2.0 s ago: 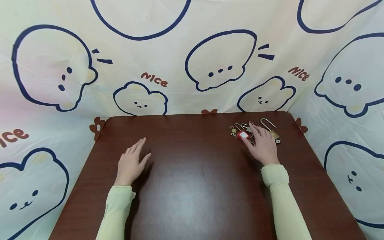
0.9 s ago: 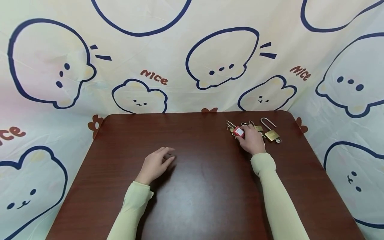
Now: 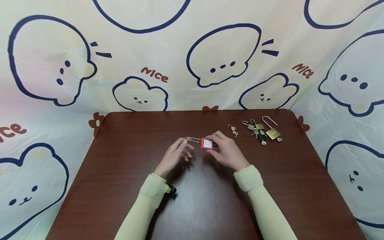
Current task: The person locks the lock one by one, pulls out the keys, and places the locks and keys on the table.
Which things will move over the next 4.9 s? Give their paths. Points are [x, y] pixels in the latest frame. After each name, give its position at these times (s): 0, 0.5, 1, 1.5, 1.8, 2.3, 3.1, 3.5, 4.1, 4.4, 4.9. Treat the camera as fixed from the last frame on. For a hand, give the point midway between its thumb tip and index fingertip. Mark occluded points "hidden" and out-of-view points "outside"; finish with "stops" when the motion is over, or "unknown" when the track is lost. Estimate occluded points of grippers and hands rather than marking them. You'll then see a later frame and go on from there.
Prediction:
left hand: [185, 141] [188, 145] [188, 147] [191, 149] [191, 150] [192, 149] [196, 144] [194, 144] stops

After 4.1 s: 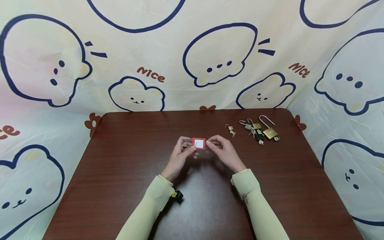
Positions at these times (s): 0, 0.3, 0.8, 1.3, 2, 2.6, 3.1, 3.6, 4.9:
red padlock: [199, 143] [198, 143] [198, 144] [199, 146] [200, 146] [184, 138] [183, 139] [183, 139] [187, 140]
silver keys for red padlock: [208, 143] [208, 144] [208, 145] [210, 147] [211, 148] [220, 142] [220, 144] [222, 148] hidden
left hand: [191, 143] [190, 144] [190, 144] [192, 145] [192, 146] [177, 139] [176, 140] [176, 139] [180, 140]
right hand: [203, 143] [202, 146] [202, 146] [204, 148] [205, 149] [218, 143] [217, 145] [219, 147] [194, 141]

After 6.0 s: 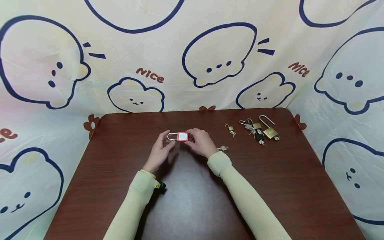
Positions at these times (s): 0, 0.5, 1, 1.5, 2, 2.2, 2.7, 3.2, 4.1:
small brass padlock: [230, 128] [230, 128] [230, 128] [230, 128] [231, 128] [231, 128] [231, 127] [227, 125] [198, 140]
left hand: [168, 136] [165, 138] [165, 140] [165, 141] [171, 144] [173, 145] [174, 146] [178, 142] [190, 143]
right hand: [181, 138] [176, 139] [176, 140] [180, 137] [214, 122] [225, 124] [229, 128] [223, 124] [194, 141]

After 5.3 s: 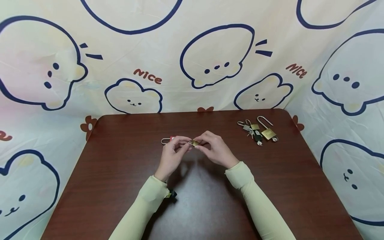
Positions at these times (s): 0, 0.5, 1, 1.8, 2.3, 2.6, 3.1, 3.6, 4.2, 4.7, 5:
small brass padlock: [195, 143] [195, 144] [195, 145] [195, 145] [194, 143] [193, 142] [192, 142] [193, 142] [178, 136] [178, 139] [180, 140]
small keys for brass padlock: hidden hidden hidden hidden [199, 147] [200, 144] [197, 144] [199, 143] [209, 137] [204, 136] [203, 138]
left hand: [187, 142] [186, 141] [186, 143] [189, 146] [188, 143] [188, 141] [187, 141] [185, 139] [173, 135] [173, 138] [175, 139]
right hand: [191, 145] [191, 145] [191, 145] [191, 145] [192, 140] [195, 143] [193, 146] [196, 144] [206, 137] [200, 135] [198, 133]

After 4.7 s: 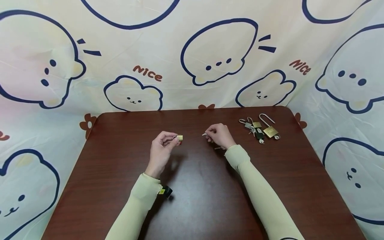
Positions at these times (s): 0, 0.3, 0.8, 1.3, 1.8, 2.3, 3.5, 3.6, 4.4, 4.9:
small brass padlock: [179, 137] [181, 138] [180, 138] [182, 137] [187, 133] [191, 129] [197, 126] [197, 130] stops
left hand: [174, 137] [176, 137] [175, 138] [177, 136] [181, 132] [185, 129] [190, 131] [190, 131] [193, 130] [191, 140]
right hand: [201, 133] [199, 132] [196, 131] [195, 129] [182, 135] [189, 131] [195, 126] [195, 126] [198, 125] [231, 121]

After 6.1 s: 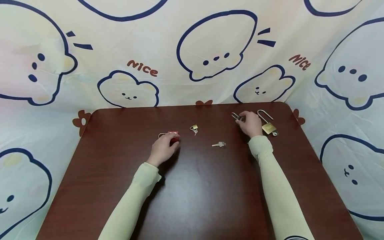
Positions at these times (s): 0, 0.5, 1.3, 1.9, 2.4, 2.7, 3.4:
silver padlock with keys: [239, 119] [213, 122] [198, 135] stops
left hand: [176, 140] [188, 136] [187, 131] [185, 131] [188, 132] stops
right hand: [234, 119] [208, 123] [192, 137] [190, 136] [192, 132] stops

